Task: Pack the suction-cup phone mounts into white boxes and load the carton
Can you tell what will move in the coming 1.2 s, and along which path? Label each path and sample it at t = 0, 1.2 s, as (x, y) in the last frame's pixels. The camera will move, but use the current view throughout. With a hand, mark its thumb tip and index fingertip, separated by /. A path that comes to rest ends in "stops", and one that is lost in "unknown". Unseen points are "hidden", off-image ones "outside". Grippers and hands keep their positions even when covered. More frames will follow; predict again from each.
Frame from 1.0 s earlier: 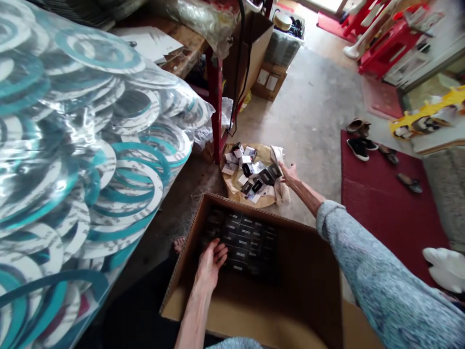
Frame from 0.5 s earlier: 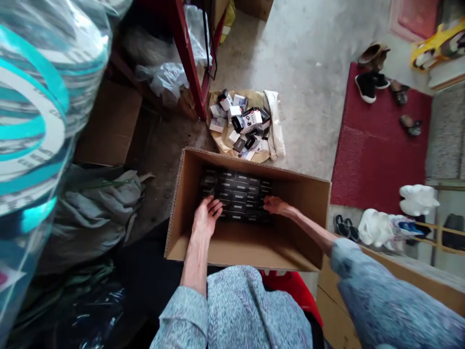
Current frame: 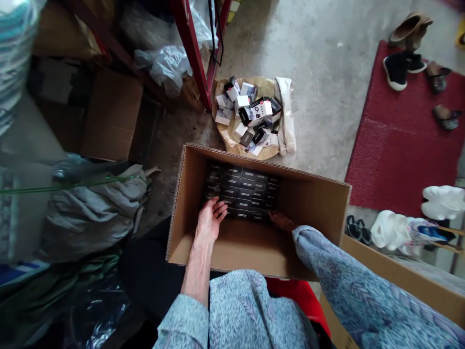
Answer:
left hand: (214, 201)/(218, 199) (211, 191)/(219, 193)

